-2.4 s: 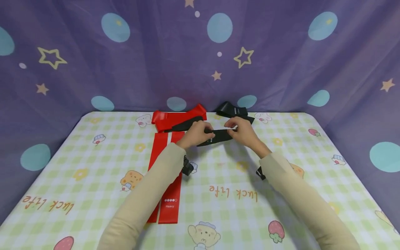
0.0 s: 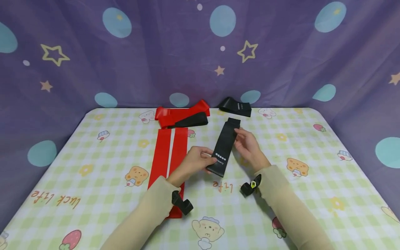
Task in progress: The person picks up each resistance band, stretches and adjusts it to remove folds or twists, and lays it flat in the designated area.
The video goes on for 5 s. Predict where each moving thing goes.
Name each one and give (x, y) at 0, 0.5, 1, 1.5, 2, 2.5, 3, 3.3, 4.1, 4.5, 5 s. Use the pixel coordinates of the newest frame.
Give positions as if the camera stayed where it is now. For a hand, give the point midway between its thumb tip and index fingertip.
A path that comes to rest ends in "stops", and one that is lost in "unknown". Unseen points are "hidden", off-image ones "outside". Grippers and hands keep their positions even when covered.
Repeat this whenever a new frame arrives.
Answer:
black resistance band: (226, 143) (226, 150) (227, 155) (218, 163) (210, 168) (200, 168) (196, 168) stops
left hand: (212, 157) (214, 171) (214, 184) (205, 191) (197, 196) (191, 199) (186, 199) (185, 200) (186, 198) (185, 200) (182, 203)
right hand: (232, 128) (232, 127) (228, 121) (221, 125) (206, 131) (196, 130) (193, 128) (196, 127) (199, 128) (197, 122) (183, 121)

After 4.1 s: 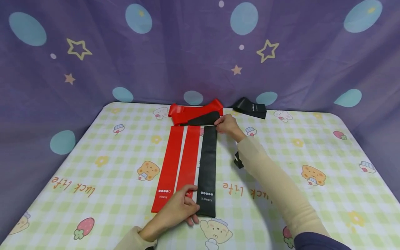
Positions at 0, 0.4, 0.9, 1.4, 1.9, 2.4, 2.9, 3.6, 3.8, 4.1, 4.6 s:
black resistance band: (204, 119) (204, 119) (204, 119) (207, 115) (204, 115) (201, 116) (183, 117) (192, 116) (192, 116) (202, 118) (211, 120)
left hand: (196, 197) (196, 199) (193, 201) (185, 180) (177, 153) (174, 150) (171, 139) (182, 122) (186, 115) (195, 112) (204, 114)
right hand: (212, 127) (210, 121) (197, 119) (186, 122) (181, 125) (181, 124) (189, 117) (197, 111) (198, 112) (201, 115) (208, 113)

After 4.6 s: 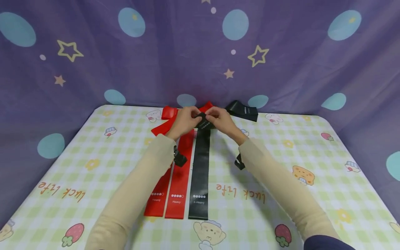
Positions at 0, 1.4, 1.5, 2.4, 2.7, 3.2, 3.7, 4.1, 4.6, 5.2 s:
black resistance band: (204, 122) (217, 111) (217, 111) (221, 116) (220, 115) (222, 109) (229, 112) (229, 118) (230, 123) (232, 132)
left hand: (197, 116) (206, 107) (206, 108) (212, 121) (212, 121) (215, 121) (219, 127) (218, 138) (220, 149) (219, 162)
right hand: (202, 116) (220, 116) (220, 115) (224, 111) (220, 110) (225, 105) (233, 105) (229, 104) (226, 103) (236, 107)

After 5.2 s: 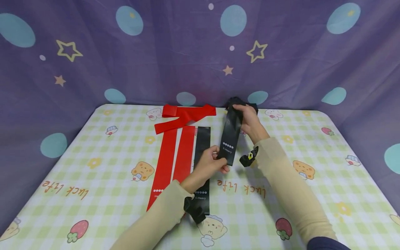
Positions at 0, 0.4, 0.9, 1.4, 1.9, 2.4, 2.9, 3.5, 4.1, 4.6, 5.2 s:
black resistance band: (232, 128) (232, 132) (231, 139) (226, 149) (222, 157) (221, 164) stops
left hand: (219, 159) (221, 170) (219, 180) (219, 188) (215, 197) (215, 201) (215, 201) (216, 204) (217, 216) (210, 195) (199, 171)
right hand: (235, 104) (234, 105) (234, 109) (222, 115) (219, 123) (218, 126) (217, 126) (217, 126) (220, 126) (222, 125) (218, 120)

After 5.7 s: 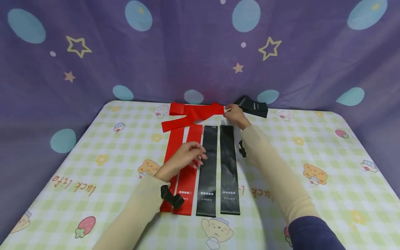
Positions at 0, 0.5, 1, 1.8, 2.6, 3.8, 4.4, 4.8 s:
red resistance band: (193, 117) (193, 118) (194, 117) (194, 115) (184, 123) (201, 116) (207, 120) (211, 120)
left hand: (200, 152) (199, 136) (202, 134) (198, 126) (198, 118) (198, 115) (199, 122) (201, 130)
right hand: (221, 112) (218, 111) (218, 113) (209, 112) (202, 122) (203, 123) (214, 114) (215, 109)

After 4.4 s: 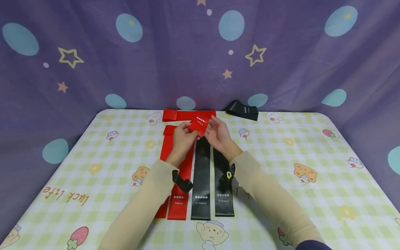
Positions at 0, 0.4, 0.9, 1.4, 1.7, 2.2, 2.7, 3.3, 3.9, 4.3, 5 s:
red resistance band: (199, 124) (202, 124) (204, 125) (209, 131) (210, 134) (216, 141) (221, 144) (228, 150) (236, 162) (238, 165) (240, 167)
left hand: (191, 127) (193, 134) (199, 144) (204, 155) (206, 158) (213, 167) (218, 173) (227, 182) (231, 194) (237, 200) (240, 206)
right hand: (205, 118) (206, 114) (205, 114) (208, 114) (209, 115) (213, 117) (218, 116) (223, 120) (229, 128) (233, 131) (233, 130)

